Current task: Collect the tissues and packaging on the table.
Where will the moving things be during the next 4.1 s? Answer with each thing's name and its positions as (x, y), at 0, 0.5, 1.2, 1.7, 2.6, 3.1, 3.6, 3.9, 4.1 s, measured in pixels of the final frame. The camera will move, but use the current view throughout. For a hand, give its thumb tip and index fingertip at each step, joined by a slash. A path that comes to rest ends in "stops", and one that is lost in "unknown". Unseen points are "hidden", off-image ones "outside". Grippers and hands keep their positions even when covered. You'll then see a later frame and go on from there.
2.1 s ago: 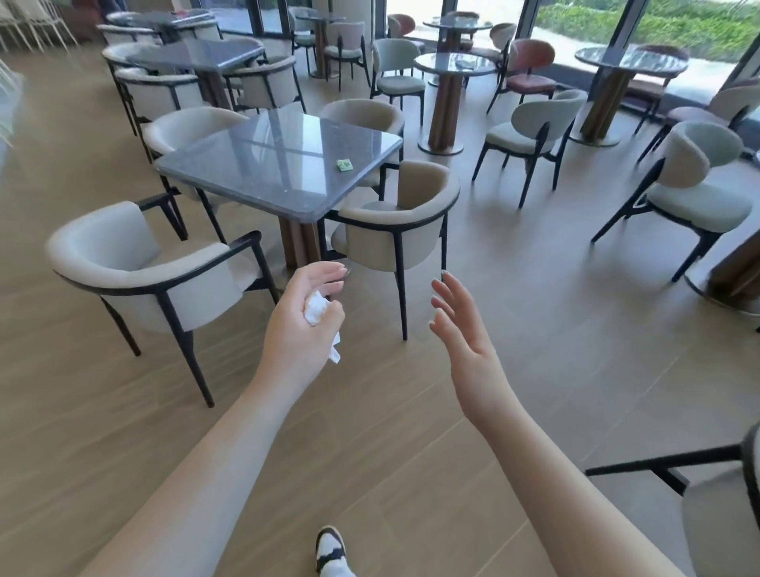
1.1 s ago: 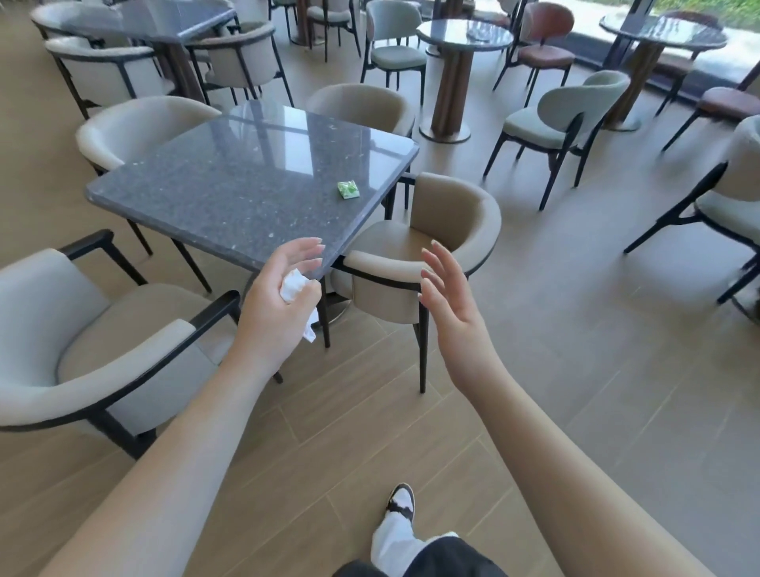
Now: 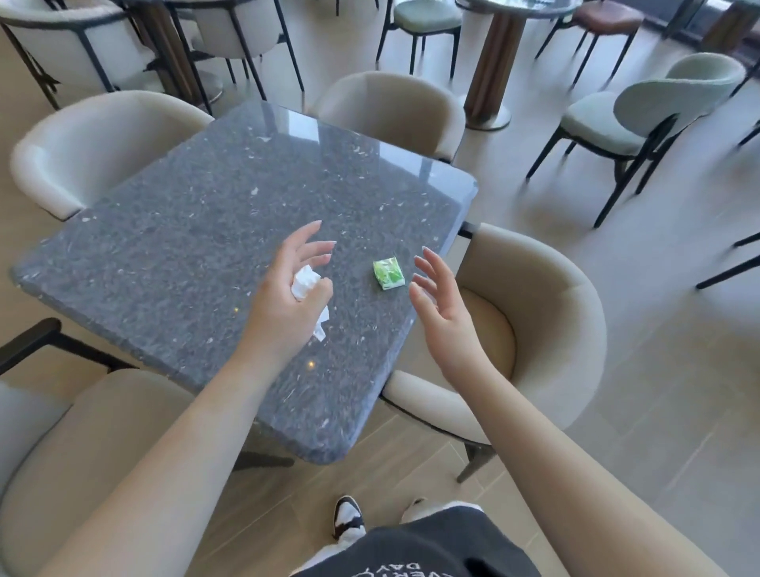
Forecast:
green tissue packet: (388, 274) (386, 271) (381, 288) (420, 272) outside outside outside hidden hidden
crumpled white tissue wad: (309, 292) (319, 260) (315, 272) (328, 285) outside outside outside hidden hidden
left hand: (321, 281)/(320, 227) (330, 251)/(324, 216) (328, 265)/(322, 229) (341, 279)/(348, 237) outside outside unknown
right hand: (409, 285)/(421, 251) (390, 260)/(400, 248) (384, 287)/(396, 285) (413, 275)/(413, 268) outside outside outside unknown

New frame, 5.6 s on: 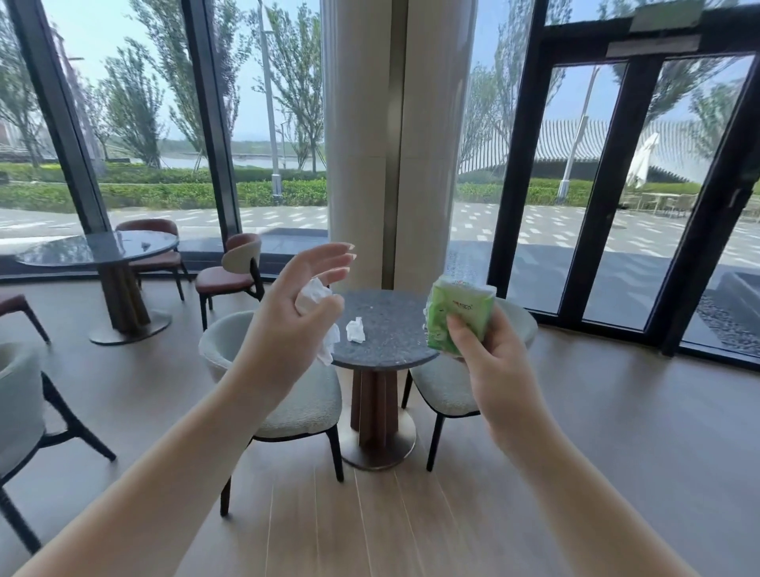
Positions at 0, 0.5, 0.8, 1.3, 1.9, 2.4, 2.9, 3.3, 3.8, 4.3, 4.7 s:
green tissue packet: (458, 316) (442, 265) (418, 257) (413, 242) (411, 246) (383, 276) (382, 298) (389, 301) (381, 297) (380, 280) (372, 272)
crumpled white tissue wad: (316, 303) (357, 259) (352, 249) (370, 236) (376, 245) (360, 285) (362, 290) (363, 294) (365, 299) (371, 271) (354, 277)
crumpled white tissue: (355, 330) (355, 330) (355, 330) (355, 330) (355, 330) (355, 330) (356, 323) (355, 327) (370, 295) hidden hidden
left hand: (336, 301)/(350, 252) (370, 258)/(379, 230) (361, 248)/(367, 227) (376, 235)/(381, 220) (379, 247)/(384, 234) (362, 288)/(368, 276) (358, 331)/(357, 321) (355, 341)/(355, 328) (367, 291)/(368, 296) (382, 264)/(371, 278) (355, 271)/(359, 274)
right hand: (449, 315)/(444, 297) (437, 266)/(434, 257) (415, 257)/(411, 250) (410, 243)/(408, 236) (409, 247)/(407, 242) (382, 277)/(379, 273) (380, 299)/(378, 296) (387, 301)/(386, 299) (380, 296)/(377, 295) (378, 279)/(372, 277) (369, 270)/(365, 269)

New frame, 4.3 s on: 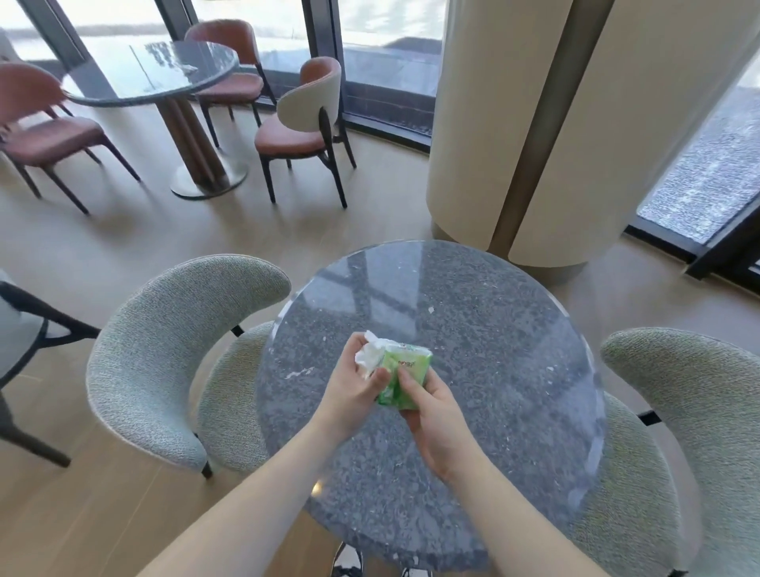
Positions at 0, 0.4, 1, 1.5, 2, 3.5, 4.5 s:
green tissue packet: (404, 376) (365, 373) outside outside outside outside outside
crumpled white tissue wad: (372, 355) (300, 378) outside outside outside outside outside
left hand: (398, 369)/(383, 351) (317, 346)/(320, 367) outside outside outside outside outside
right hand: (396, 371)/(384, 353) (354, 365)/(349, 350) outside outside outside outside outside

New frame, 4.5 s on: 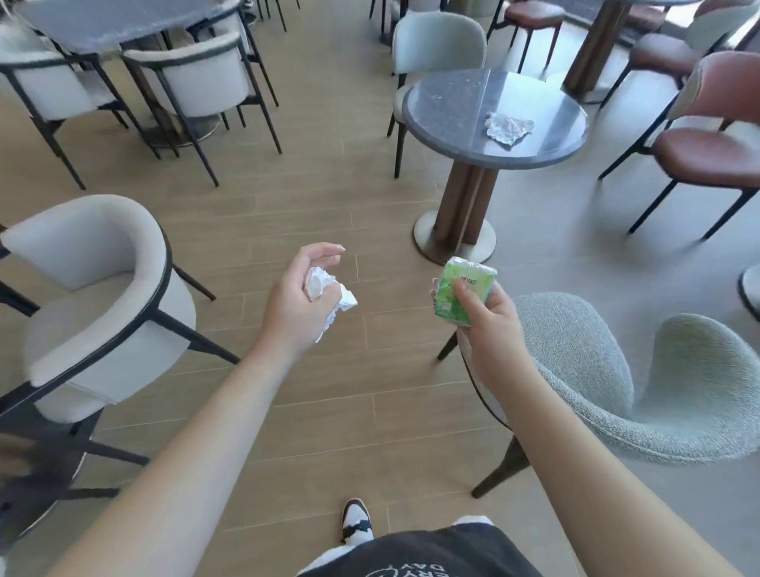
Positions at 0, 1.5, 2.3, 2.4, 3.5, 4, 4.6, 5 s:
green tissue packet: (463, 292) (474, 100) (529, 86) (535, 84) (538, 99) (544, 98) (560, 98) (590, 106)
crumpled white tissue wad: (328, 292) (428, 72) (501, 70) (506, 72) hidden hidden (538, 107) (564, 104)
left hand: (330, 288)/(342, 252) (431, 75)/(443, 59) (504, 77)/(517, 61) (508, 79)/(522, 65) (509, 143)/(516, 132) (496, 135)/(501, 124) (531, 117)/(530, 105) (566, 106)/(554, 104)
right hand: (455, 284)/(449, 274) (471, 97)/(471, 90) (527, 81)/(528, 78) (533, 79)/(534, 78) (537, 95)/(538, 95) (542, 96)/(544, 93) (559, 96)/(561, 94) (588, 104)/(592, 101)

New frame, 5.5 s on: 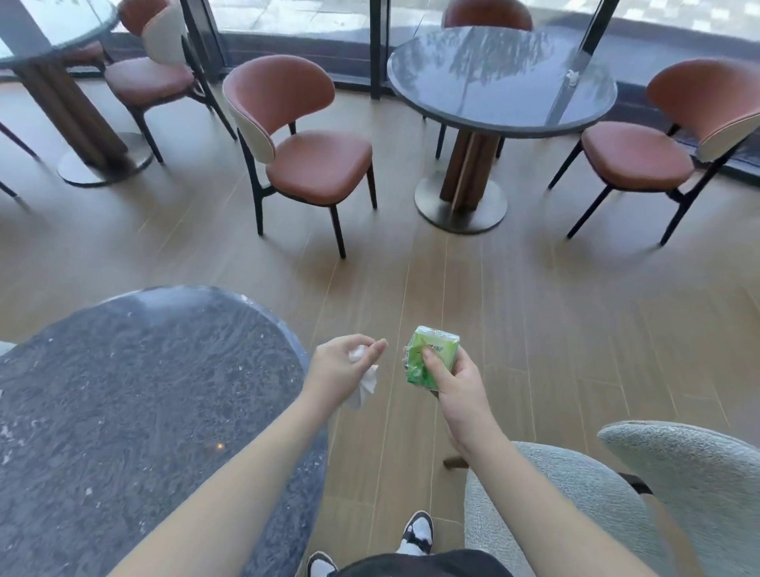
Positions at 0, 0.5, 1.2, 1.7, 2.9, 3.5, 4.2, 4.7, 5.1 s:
green tissue packet: (431, 358) (469, 303) (472, 186) (540, 137) (611, 53) (658, 32) (637, 30) (642, 39) (645, 42)
crumpled white tissue wad: (363, 372) (437, 290) (421, 181) (471, 142) (569, 43) (612, 43) (582, 65) (577, 87) (582, 88)
left hand: (383, 341)/(379, 356) (462, 271)/(449, 274) (438, 187)/(428, 179) (478, 148)/(479, 137) (583, 39)/(575, 41) (620, 47)/(620, 37) (588, 66)/(578, 65) (581, 88)/(571, 84) (580, 91)/(582, 76)
right hand: (421, 350)/(419, 338) (461, 294)/(457, 283) (465, 180)/(463, 174) (535, 132)/(534, 125) (608, 49)/(609, 43) (656, 27)/(654, 24) (633, 27)/(633, 25) (638, 36)/(637, 35) (641, 39)/(639, 37)

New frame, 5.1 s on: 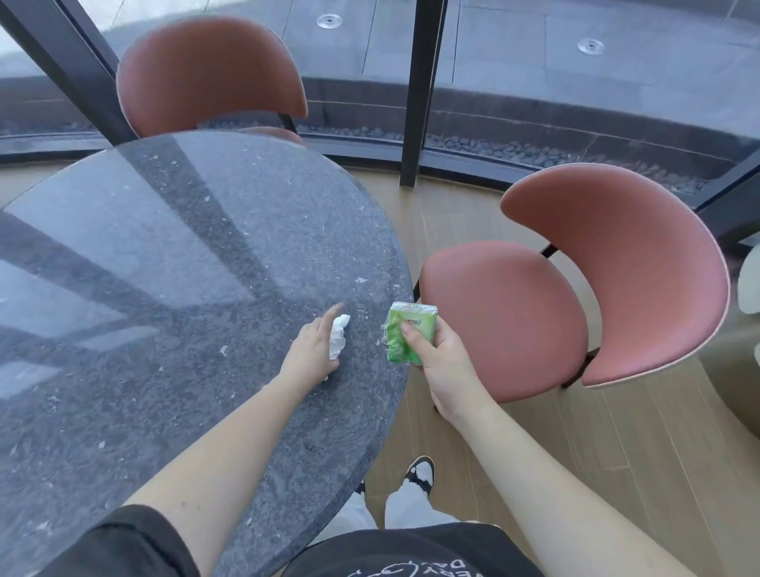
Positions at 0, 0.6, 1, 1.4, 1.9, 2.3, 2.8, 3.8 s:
green tissue packet: (411, 333) (390, 340) (445, 379) (573, 492) outside outside hidden hidden
crumpled white tissue wad: (336, 344) (330, 336) (377, 353) (489, 434) outside outside outside hidden
left hand: (333, 356)/(335, 308) (347, 334)/(344, 321) (409, 335)/(399, 339) (540, 431)/(516, 425) outside outside unknown
right hand: (400, 325)/(397, 312) (381, 331)/(380, 318) (436, 365)/(436, 350) (569, 470)/(575, 451) outside outside unknown

